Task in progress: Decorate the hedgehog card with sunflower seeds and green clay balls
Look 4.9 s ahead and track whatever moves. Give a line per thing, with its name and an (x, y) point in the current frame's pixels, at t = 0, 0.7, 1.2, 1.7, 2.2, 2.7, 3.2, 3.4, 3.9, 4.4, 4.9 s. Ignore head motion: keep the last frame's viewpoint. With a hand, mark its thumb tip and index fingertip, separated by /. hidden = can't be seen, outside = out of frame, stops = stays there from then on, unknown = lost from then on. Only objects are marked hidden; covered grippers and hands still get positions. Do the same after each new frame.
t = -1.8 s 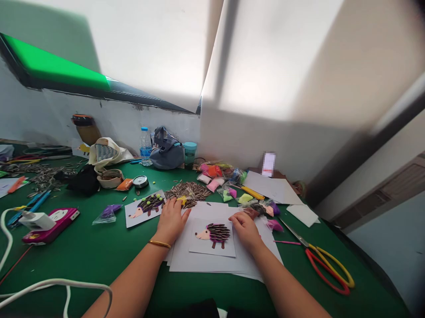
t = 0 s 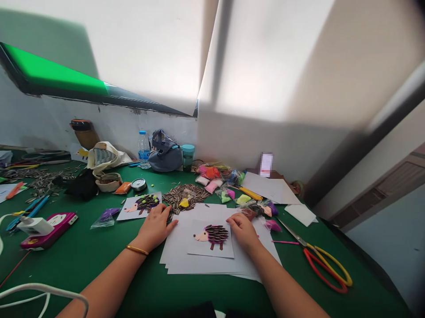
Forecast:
small bag of yellow clay: (185, 203) (185, 203) (201, 203) (218, 203) (221, 206) stops
left hand: (175, 219)/(172, 208) (178, 205)/(182, 200) (191, 200)/(190, 198) (214, 203)/(214, 198) (196, 210)/(196, 209) (184, 204)/(179, 208) (174, 213)/(171, 210) (172, 215)/(172, 212) (203, 222)/(206, 222) (204, 226)/(209, 226) (205, 230)/(208, 222)
right hand: (230, 218)/(227, 223) (229, 218)/(226, 224) (228, 219)/(226, 224) (229, 219)/(226, 224) (228, 219)/(226, 224) (228, 219)/(226, 224) (228, 219)/(226, 224) (228, 219)/(226, 224) (231, 222)/(227, 223) (233, 229)/(223, 226) (226, 238)/(225, 224)

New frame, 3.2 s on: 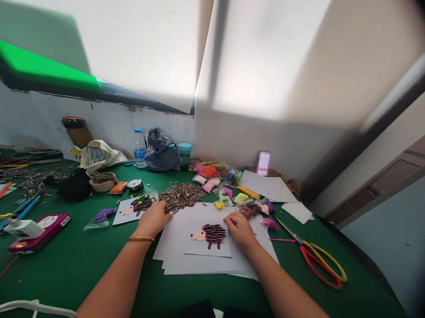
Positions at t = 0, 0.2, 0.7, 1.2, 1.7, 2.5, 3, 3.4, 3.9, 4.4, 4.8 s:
small bag of yellow clay: (218, 205) (218, 205) (218, 205) (218, 205) (218, 205) (218, 205) (217, 200) (211, 213) hidden hidden hidden
small bag of green clay: (223, 197) (223, 197) (223, 197) (223, 197) (223, 197) (223, 197) (223, 197) (223, 197) (223, 196) (216, 198) (220, 222)
left hand: (171, 213)/(168, 210) (169, 214)/(169, 211) (200, 221)/(204, 222) (201, 225)/(207, 225) (203, 229)/(205, 222) (196, 219)/(202, 217) (199, 210)/(200, 205) (213, 214)/(212, 215) (204, 213)/(212, 207) (207, 202)/(207, 197) (214, 219)/(215, 209)
right hand: (226, 218)/(224, 223) (226, 218)/(224, 223) (228, 221)/(224, 222) (231, 228)/(221, 225) (224, 237)/(223, 223) (233, 207)/(232, 199) (231, 201)/(226, 193) (225, 213)/(220, 207) (223, 198)/(226, 198) (225, 202)/(221, 196) (218, 229)/(216, 213)

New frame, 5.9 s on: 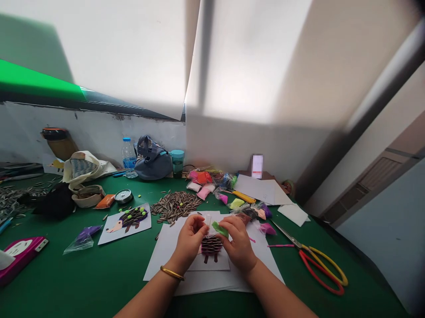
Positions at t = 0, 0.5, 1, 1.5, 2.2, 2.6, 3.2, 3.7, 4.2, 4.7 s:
left hand: (209, 226)/(204, 221) (209, 227)/(209, 229) (211, 227)/(206, 229) (212, 231)/(207, 229) (215, 235)/(213, 241) (215, 238)/(215, 241) (209, 235)/(208, 236) (211, 229)/(210, 227) (215, 233)/(212, 232) (210, 232)/(211, 231)
right hand: (219, 234)/(218, 226) (218, 235)/(216, 229) (219, 234)/(217, 227) (219, 236)/(217, 227) (220, 238)/(215, 239) (223, 237)/(219, 241) (224, 236)/(221, 238) (217, 240)/(212, 226) (220, 238)/(214, 232) (222, 234)/(218, 225)

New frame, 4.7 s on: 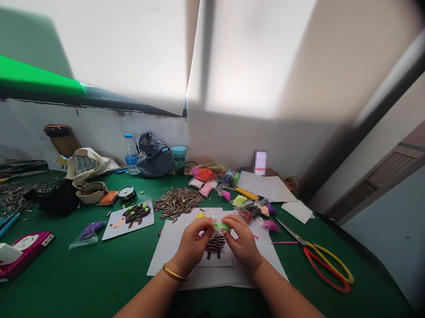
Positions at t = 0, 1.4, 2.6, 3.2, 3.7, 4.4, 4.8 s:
small bag of green clay: (220, 226) (224, 228) (230, 213) stops
left hand: (213, 229)/(214, 227) (213, 231)/(217, 223) (217, 228)/(216, 230) (216, 230)/(218, 230) (215, 230)/(219, 227) (219, 233)/(218, 238) (221, 234)/(218, 244)
right hand: (225, 231)/(221, 222) (226, 232)/(221, 222) (225, 231)/(219, 219) (221, 236)/(216, 222) (222, 236)/(216, 222) (218, 237)/(215, 227) (219, 238)/(215, 236)

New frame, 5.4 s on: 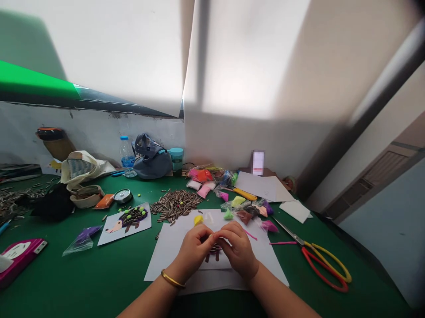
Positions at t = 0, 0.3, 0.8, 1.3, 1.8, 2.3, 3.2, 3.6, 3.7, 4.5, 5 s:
small piece of green clay: hidden hidden (209, 237) (210, 237) (210, 237) (211, 237) (209, 237) (206, 231) (205, 229) (197, 217) (198, 217)
left hand: (219, 235)/(215, 243) (219, 235)/(216, 243) (220, 235)/(216, 241) (218, 233)/(217, 242) (220, 237)/(217, 243) (220, 237)/(219, 241) (219, 236)/(215, 242) (210, 226)/(213, 222) (209, 225)/(213, 222) (181, 211)/(201, 210) (180, 212)/(203, 209)
right hand: (219, 238)/(215, 236) (219, 238)/(215, 238) (219, 239)/(215, 238) (220, 238)/(215, 234) (218, 238)/(214, 238) (219, 239)/(212, 234) (218, 239)/(216, 240) (227, 230)/(220, 222) (227, 230)/(221, 225) (196, 287)/(189, 244) (191, 310)/(190, 242)

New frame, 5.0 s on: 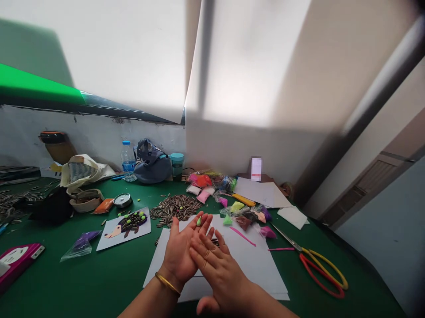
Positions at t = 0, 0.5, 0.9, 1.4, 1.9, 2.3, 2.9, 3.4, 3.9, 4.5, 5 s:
small piece of green clay: (199, 222) (205, 227) (202, 224) (198, 222) (204, 228) (177, 220) hidden hidden hidden hidden hidden
left hand: (181, 217)/(203, 214) (186, 218)/(207, 217) (185, 217)/(207, 216) (181, 216)/(203, 213) (187, 217)/(207, 217) (166, 214)/(182, 211) (197, 241)/(198, 242) (197, 245)/(200, 246) (196, 245)/(200, 247) (196, 246)/(200, 247) (203, 235)/(204, 219)
right hand: (192, 315)/(191, 247) (195, 308)/(192, 243) (195, 299)/(193, 241) (194, 280)/(189, 246) (208, 249)/(205, 253) (225, 232)/(221, 231) (214, 238)/(210, 239) (209, 240)/(206, 241) (208, 239)/(206, 242) (213, 234)/(209, 236) (208, 240)/(204, 230)

